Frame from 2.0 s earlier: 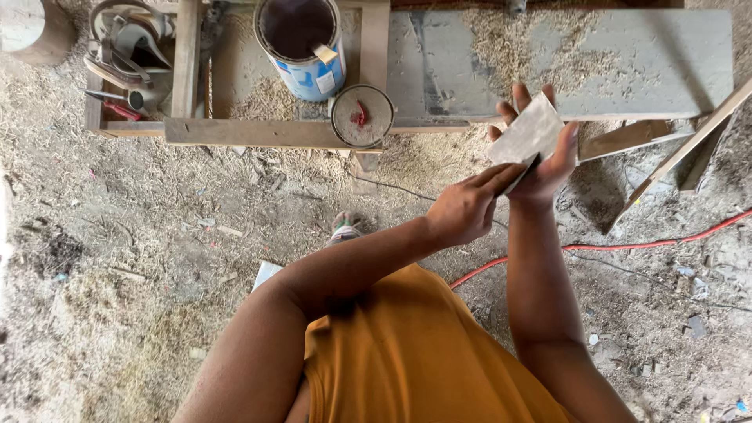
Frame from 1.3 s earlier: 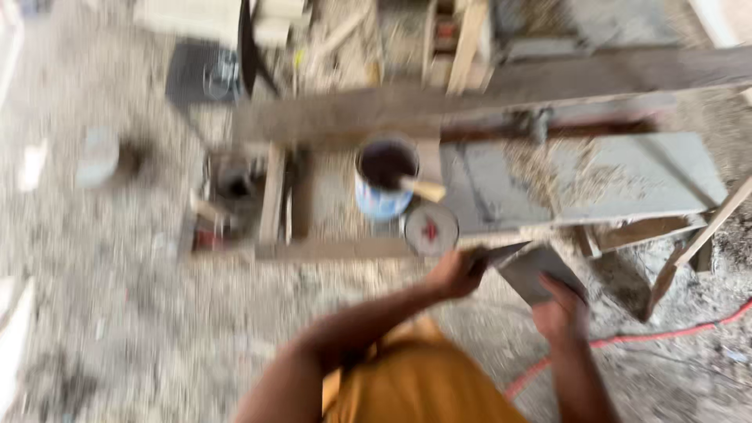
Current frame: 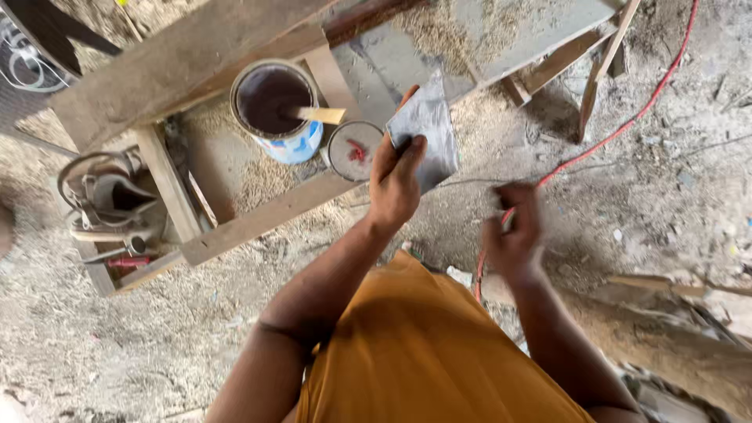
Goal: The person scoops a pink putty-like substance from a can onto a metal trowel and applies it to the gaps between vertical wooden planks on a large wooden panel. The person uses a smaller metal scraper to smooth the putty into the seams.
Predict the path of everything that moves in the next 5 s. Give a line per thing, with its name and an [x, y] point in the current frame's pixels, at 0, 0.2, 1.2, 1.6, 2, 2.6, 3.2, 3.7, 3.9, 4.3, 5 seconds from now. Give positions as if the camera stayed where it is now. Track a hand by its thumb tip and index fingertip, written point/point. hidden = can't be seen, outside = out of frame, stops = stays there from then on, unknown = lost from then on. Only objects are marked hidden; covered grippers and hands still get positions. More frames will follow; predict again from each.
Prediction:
large square metal trowel plate: [425, 132] [490, 175] [480, 200] [454, 161] [429, 134] [356, 227] [179, 146] [166, 137] [176, 143] [216, 132] [271, 105]
small metal scraper: [515, 165] [527, 169] [524, 136] [503, 155] [520, 175] [421, 145] [338, 120] [326, 131] [367, 117] [422, 117] [420, 141]
wooden stirring stick: [313, 114] [313, 114] [313, 114] [313, 114] [313, 114] [313, 114] [303, 72] [305, 80] [329, 77] [372, 62] [358, 93]
left hand: [422, 147]/[415, 103] [476, 203]/[491, 164] [467, 188]/[461, 171] [437, 158]/[424, 142] [417, 140]/[409, 129] [338, 220]/[340, 213] [172, 164]/[164, 156] [152, 147]/[148, 138] [157, 150]/[161, 142] [202, 137]/[193, 123] [236, 97]/[256, 95]
right hand: [499, 215]/[495, 193] [515, 178]/[523, 153] [535, 91]/[501, 87] [504, 154]/[502, 154] [513, 181]/[500, 163] [525, 123]/[528, 136] [311, 70]/[309, 68] [310, 72]/[307, 79] [359, 56]/[348, 64] [437, 48]/[408, 51] [410, 113]/[397, 99]

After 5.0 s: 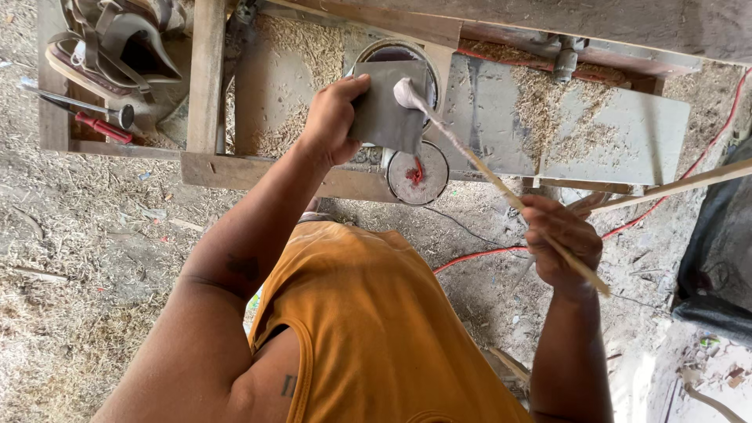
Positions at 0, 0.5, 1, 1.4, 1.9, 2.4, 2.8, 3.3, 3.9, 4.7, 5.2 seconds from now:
large square metal trowel plate: [389, 106] [412, 98] [404, 96] [295, 113] [282, 157] [282, 173] [284, 176] [295, 192] [305, 195] [468, 217] [582, 266]
small metal scraper: [525, 269] [600, 270] [637, 283] [494, 209] [465, 250] [427, 274] [441, 238] [432, 188] [439, 191] [525, 245] [644, 309]
wooden stirring stick: [501, 186] [564, 177] [611, 161] [460, 117] [458, 108] stops
left hand: [362, 74]/[380, 82] [382, 74]/[404, 83] [365, 68]/[387, 76] [261, 99]/[274, 98] [248, 154]/[262, 146] [245, 168]/[260, 168] [248, 173]/[261, 175] [258, 191]/[270, 197] [271, 189]/[278, 201] [454, 240]/[467, 215] [562, 275]/[582, 262]
right hand: [530, 234]/[533, 221] [633, 250]/[626, 219] [738, 274]/[718, 243] [474, 117]/[465, 108] [487, 209]/[459, 222] [433, 249]/[425, 251] [441, 237]/[438, 227] [439, 192]/[431, 183] [444, 197]/[438, 191] [518, 265]/[525, 254] [620, 322]/[638, 311]

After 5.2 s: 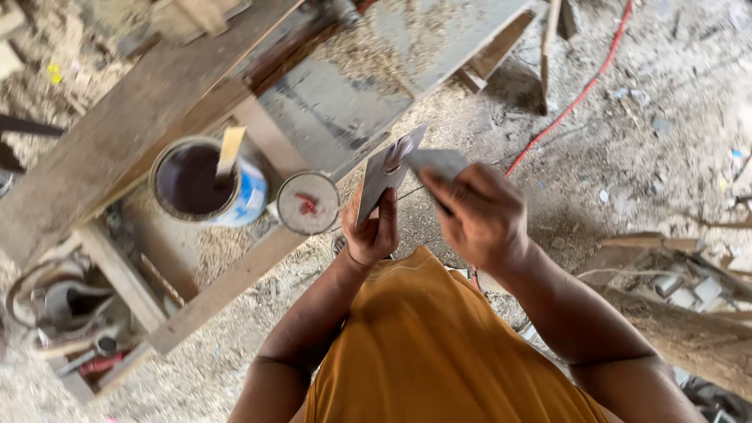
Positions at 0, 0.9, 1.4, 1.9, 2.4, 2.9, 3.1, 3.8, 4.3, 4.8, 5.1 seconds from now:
large square metal trowel plate: [387, 174] [660, 1] outside outside outside outside outside outside outside outside outside
small metal scraper: [437, 165] outside outside outside outside outside outside outside outside outside outside
left hand: [387, 194]/[376, 174] [652, 19]/[659, 5] outside outside outside outside outside outside outside outside outside
right hand: [440, 191]/[425, 174] outside outside outside outside outside outside outside outside outside outside

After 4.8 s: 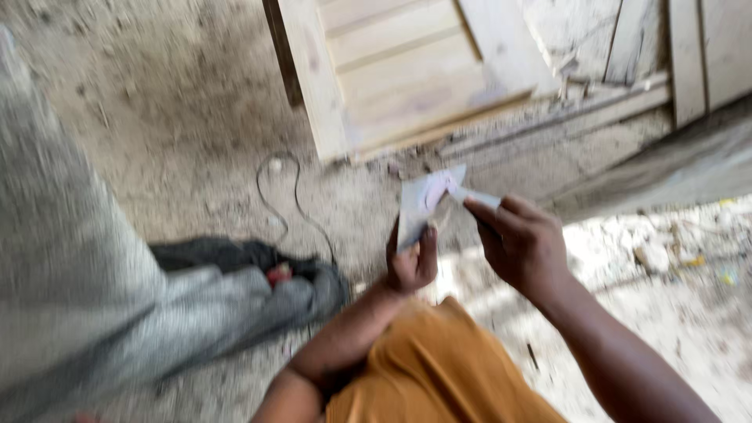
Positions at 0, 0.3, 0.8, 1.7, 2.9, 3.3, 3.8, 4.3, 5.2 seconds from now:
large square metal trowel plate: [427, 203] [421, 143] [393, 73] [336, 42] [138, 8] outside outside outside outside
small metal scraper: [476, 199] [464, 131] [430, 47] [355, 13] outside outside outside outside outside
left hand: [430, 229]/[429, 210] [421, 166]/[423, 150] [398, 92]/[398, 78] [340, 63]/[344, 55] [118, 23]/[122, 14] outside outside outside outside
right hand: [471, 227]/[460, 209] [454, 156]/[446, 143] [424, 68]/[415, 54] [355, 33]/[344, 20] outside outside outside outside outside

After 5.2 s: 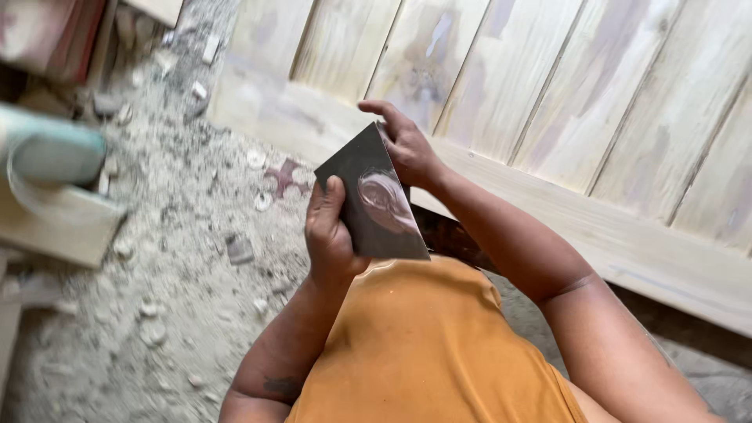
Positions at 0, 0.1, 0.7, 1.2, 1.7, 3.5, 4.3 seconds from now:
large square metal trowel plate: [371, 196] [328, 156] [184, 22] [177, 80] outside outside [95, 11]
small metal scraper: [396, 165] [396, 141] hidden hidden [331, 130] outside hidden
left hand: [330, 181]/[346, 162] [280, 131]/[313, 132] [152, 9]/outside [138, 66]/[165, 56] outside outside outside
right hand: [371, 125]/[360, 105] [393, 95]/[384, 91] [314, 283]/[344, 259] [263, 389]/[316, 355] [348, 101]/[353, 109] outside outside

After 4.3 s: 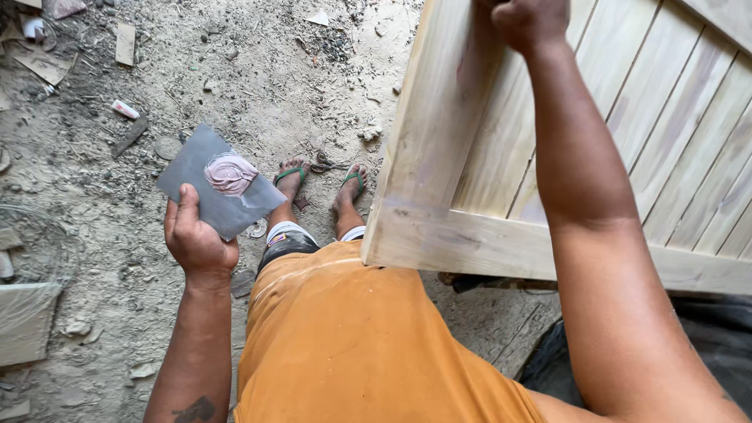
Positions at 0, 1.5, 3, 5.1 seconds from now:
large square metal trowel plate: [220, 182] [508, 184] [326, 204] [359, 219]
small metal scraper: hidden [580, 240] [479, 158] hidden
left hand: [180, 183]/[189, 159] [497, 180]/[504, 165] [312, 212]/[316, 211] [342, 231]/[343, 212]
right hand: [499, 18]/[487, 12] [573, 242]/[587, 240] [487, 158]/[491, 156] unknown

